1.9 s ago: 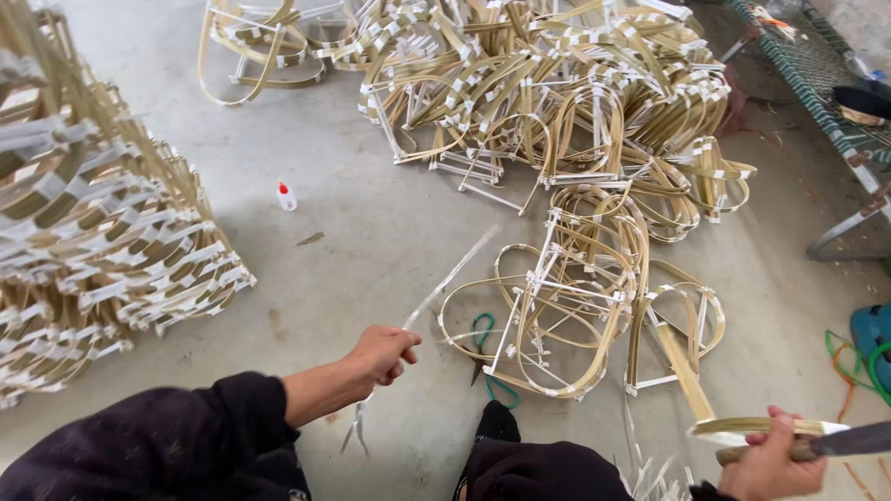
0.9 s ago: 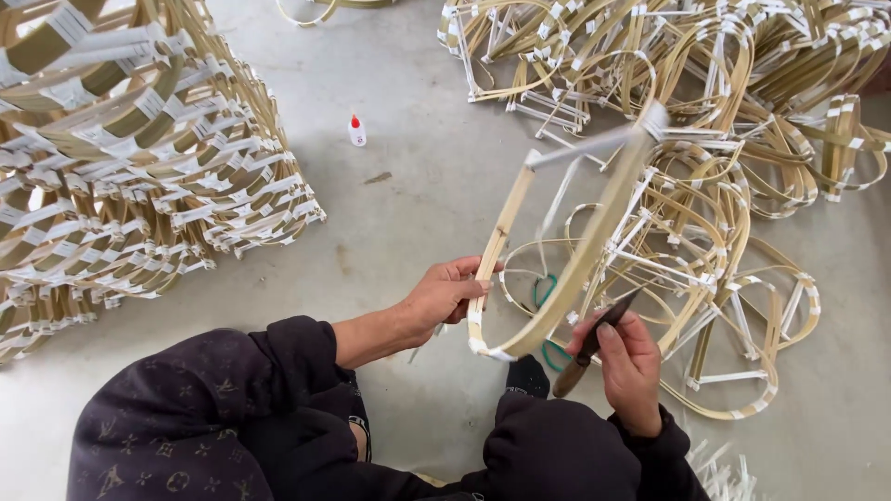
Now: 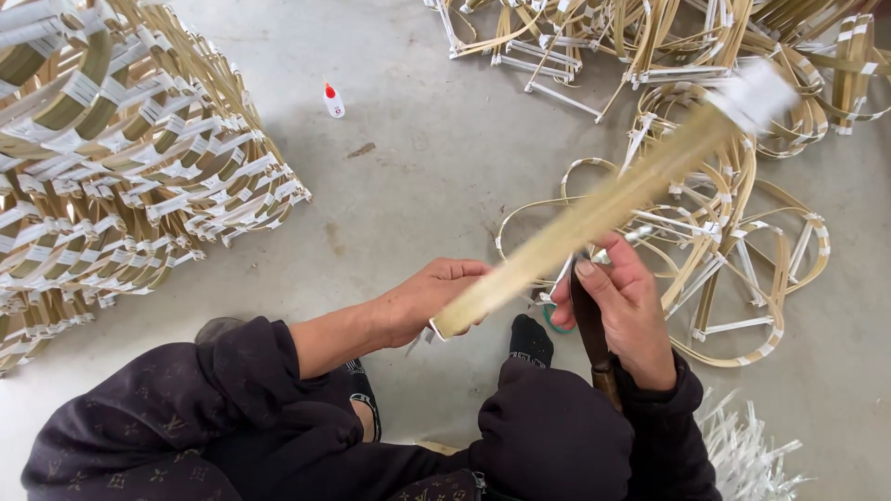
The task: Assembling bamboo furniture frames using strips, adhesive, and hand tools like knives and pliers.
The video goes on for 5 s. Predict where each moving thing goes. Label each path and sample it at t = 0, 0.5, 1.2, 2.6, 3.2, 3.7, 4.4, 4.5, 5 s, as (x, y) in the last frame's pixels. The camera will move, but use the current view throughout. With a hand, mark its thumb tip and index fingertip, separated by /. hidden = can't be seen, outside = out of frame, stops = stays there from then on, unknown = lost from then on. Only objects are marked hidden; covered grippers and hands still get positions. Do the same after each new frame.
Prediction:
wooden-handled knife: (593, 337) (550, 343) (535, 322) (559, 321) (539, 320) (596, 324) (603, 338) (597, 341) (586, 346)
white plastic tying strip: (420, 338) (432, 334) (417, 345) hidden hidden hidden (481, 228) (481, 226) (489, 231)
U-shaped bamboo frame: (599, 216) (645, 247) (656, 289) (625, 290) (615, 302) (571, 275) (560, 330) (560, 324) (568, 331)
left hand: (496, 279)/(510, 292) (494, 260)/(512, 273) (494, 276)/(508, 291) (482, 290)/(493, 312) (506, 267)/(511, 292) (484, 258)/(494, 287) (476, 268)/(477, 279) (474, 264)/(474, 273) (485, 255)/(486, 264)
right hand: (586, 266)/(579, 235) (518, 288)/(511, 249) (523, 296)/(507, 263) (555, 291)/(549, 265) (532, 301)/(523, 273) (588, 268)/(575, 220) (596, 240)/(555, 207) (573, 243)/(549, 204) (538, 249)/(505, 219)

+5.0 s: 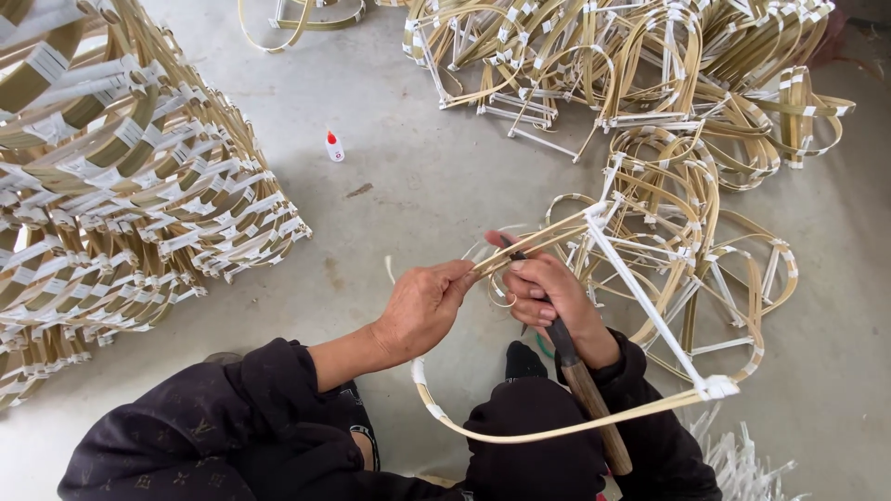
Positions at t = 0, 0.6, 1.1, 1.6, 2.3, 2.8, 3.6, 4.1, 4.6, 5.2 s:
wooden-handled knife: (568, 355) (562, 377) (532, 351) (576, 347) (554, 339) (574, 353) (572, 355) (562, 322) (546, 273) (648, 389)
white plastic tying strip: (473, 250) hidden hidden (486, 331) (469, 341) (492, 334) (479, 338) (485, 337) (480, 333) (405, 358)
U-shaped bamboo frame: (550, 341) (556, 264) (582, 328) (547, 359) (531, 345) (539, 380) (531, 379) (527, 350) (510, 257) (524, 226)
left hand: (470, 273)/(472, 281) (470, 262)/(485, 281) (479, 291)/(490, 308) (459, 311)/(465, 332) (455, 315)/(461, 335) (450, 322)/(457, 343) (453, 320)/(458, 344) (456, 321)/(464, 344) (460, 310)/(472, 326) (437, 255)/(439, 242)
right hand: (518, 266)/(488, 239) (516, 311)/(494, 269) (508, 313)/(496, 299) (572, 305)/(562, 284) (551, 312)/(545, 272) (570, 312)/(554, 291) (568, 314)/(546, 301) (541, 336)/(560, 338) (539, 285)/(543, 245) (673, 318)/(643, 331)

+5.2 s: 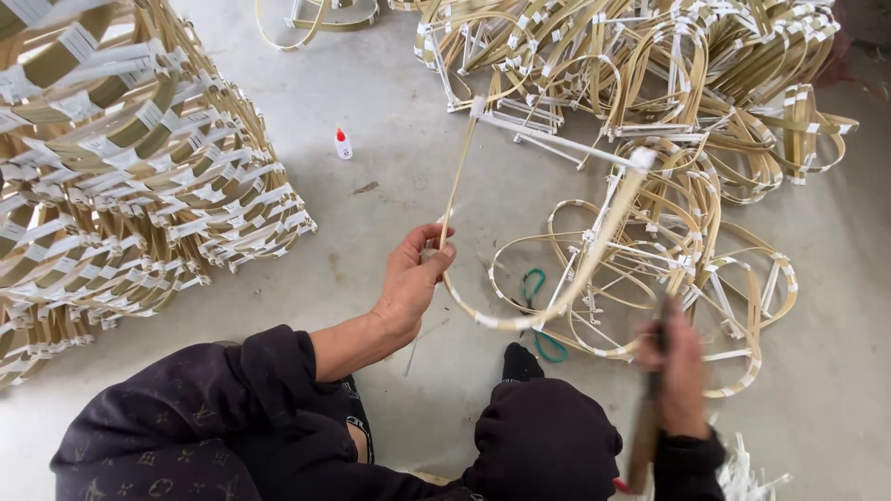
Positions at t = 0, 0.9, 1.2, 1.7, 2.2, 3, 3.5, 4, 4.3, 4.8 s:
wooden-handled knife: (651, 390) (622, 313) (586, 353) (517, 319) (526, 327) (540, 340) (552, 342) (546, 341) (546, 341) (521, 332)
white plastic tying strip: (415, 348) (380, 354) (418, 344) (445, 362) (431, 358) (414, 367) (422, 364) (414, 360) (408, 360) (444, 354)
U-shaped bamboo frame: (536, 223) (559, 317) (563, 265) (602, 272) (612, 299) (602, 349) (610, 347) (594, 332) (606, 343) (628, 284)
left hand: (450, 248)/(452, 236) (464, 288)/(476, 309) (468, 271)/(486, 280) (491, 263)/(514, 260) (484, 269)/(508, 267) (479, 288)/(505, 289) (486, 284)/(511, 285) (475, 283)/(500, 283) (479, 289)/(503, 289) (499, 268)/(522, 266)
right hand: (677, 320)/(647, 332) (620, 252)/(595, 269) (586, 282)/(565, 282) (510, 302)/(499, 270) (517, 298)/(509, 275) (533, 314)/(518, 295) (539, 303)/(526, 284) (542, 304)/(530, 281) (537, 309)/(518, 288) (515, 308)/(505, 273)

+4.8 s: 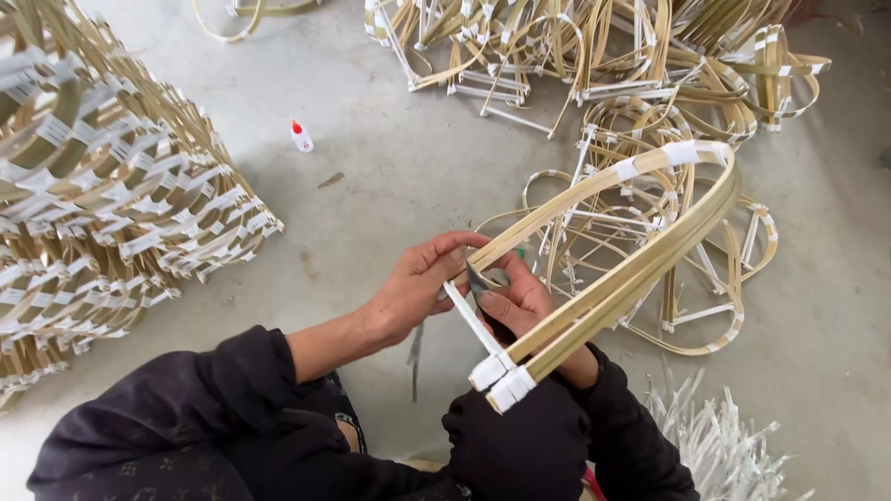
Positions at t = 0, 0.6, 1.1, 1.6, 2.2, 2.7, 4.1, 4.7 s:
wooden-handled knife: (494, 317) (596, 355) hidden hidden hidden hidden hidden hidden
white plastic tying strip: (416, 348) (351, 349) (383, 194) (379, 192) (398, 184) (422, 238) (413, 196) (413, 196)
U-shaped bamboo frame: (599, 257) (497, 228) (454, 227) (427, 224) (425, 199) (404, 186) stops
U-shaped bamboo frame: hidden hidden hidden hidden hidden (537, 236) (471, 192) (457, 175)
left hand: (465, 253)/(490, 249) (386, 239)/(411, 231) (388, 233)/(407, 220) (376, 206)/(390, 238) (388, 206)/(403, 233) (374, 240)/(368, 268) (381, 267)/(371, 248) (406, 164)/(425, 163)
right hand: (485, 294)/(474, 257) (594, 339)/(587, 346) (552, 267)/(532, 274) (476, 222)/(471, 222) (454, 170)/(437, 172) (496, 257)/(503, 275) (509, 229)/(501, 222) (515, 221)/(494, 199)

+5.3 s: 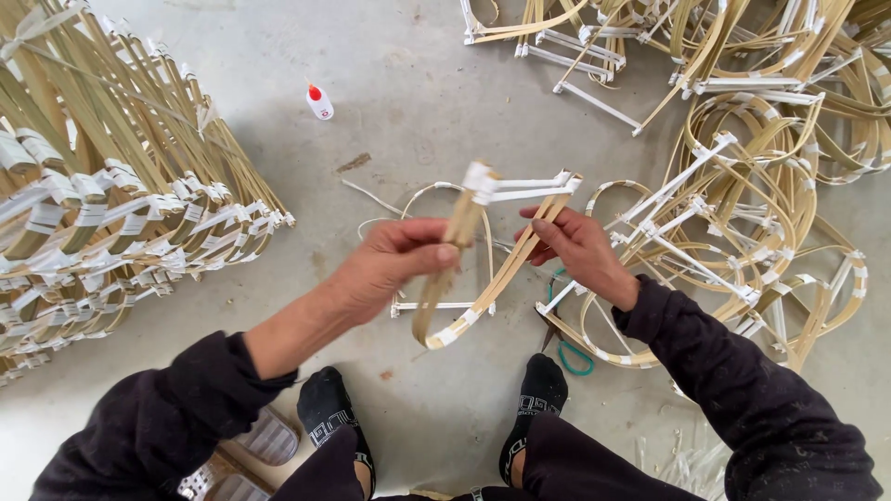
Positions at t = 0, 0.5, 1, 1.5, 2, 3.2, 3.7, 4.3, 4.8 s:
U-shaped bamboo frame: (490, 250) (456, 247) (437, 252) (437, 252) (437, 252) hidden hidden hidden hidden
U-shaped bamboo frame: hidden hidden (659, 259) (629, 258) (435, 236) (427, 246) hidden hidden hidden
U-shaped bamboo frame: hidden hidden hidden hidden (645, 244) (429, 243) (433, 244) hidden hidden
U-shaped bamboo frame: hidden hidden hidden hidden hidden (663, 285) (655, 267) (438, 249) (426, 259)
left hand: (446, 251)/(465, 241) (390, 227)/(402, 219) (402, 263)/(384, 225) (384, 250)/(373, 224) (378, 226)/(382, 226) (375, 246)/(373, 232) (377, 249)/(380, 232) (366, 231)/(382, 239) (378, 243)/(378, 207)
right hand: (543, 223)/(525, 213) (512, 222)/(501, 226) (607, 237)/(621, 219) (656, 228)/(656, 208) (436, 310)/(435, 290) (563, 224)/(576, 191) (714, 233)/(730, 211) (500, 287)/(495, 275) (669, 240)/(706, 226)

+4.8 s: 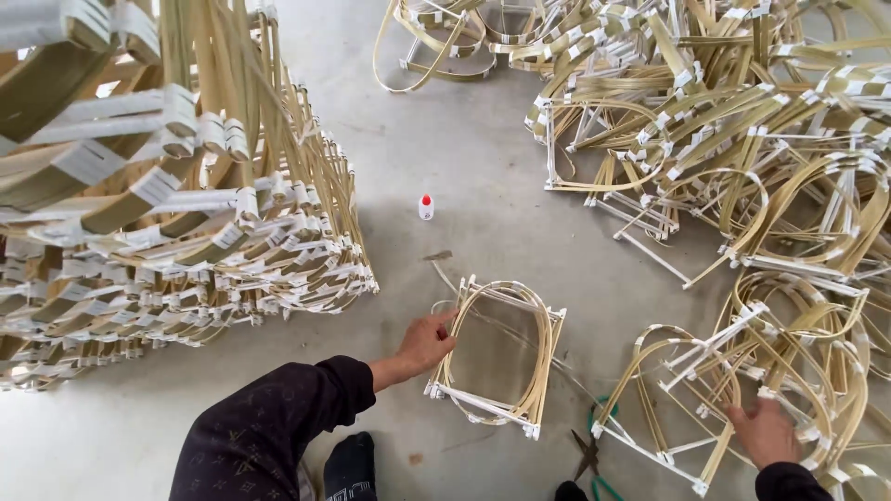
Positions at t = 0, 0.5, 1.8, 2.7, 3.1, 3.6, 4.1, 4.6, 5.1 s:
U-shaped bamboo frame: (759, 376) (623, 328) (510, 354) (510, 354) (510, 354) (510, 354) (510, 354) (510, 354) hidden
U-shaped bamboo frame: hidden hidden (756, 395) (657, 352) (663, 355) (721, 345) (736, 314) (668, 291) (504, 346)
U-shaped bamboo frame: hidden hidden (738, 353) (616, 289) (637, 290) (690, 302) (658, 281) (495, 227) (505, 271)
left hand: (452, 340)/(458, 309) (442, 320)/(448, 322) (458, 342)/(455, 313) (446, 326)/(449, 319) (453, 348)/(459, 317) (453, 350)/(459, 318) (481, 326)/(468, 287) (517, 312)/(522, 296) (471, 375)/(490, 349)
right hand: (732, 404)/(772, 397) (630, 390)/(637, 367) (713, 384)/(712, 384) (660, 365)/(645, 339) (696, 351)/(683, 339) (728, 349)/(713, 336) (702, 356)/(697, 316) (623, 356)/(614, 310) (498, 428)/(475, 389)

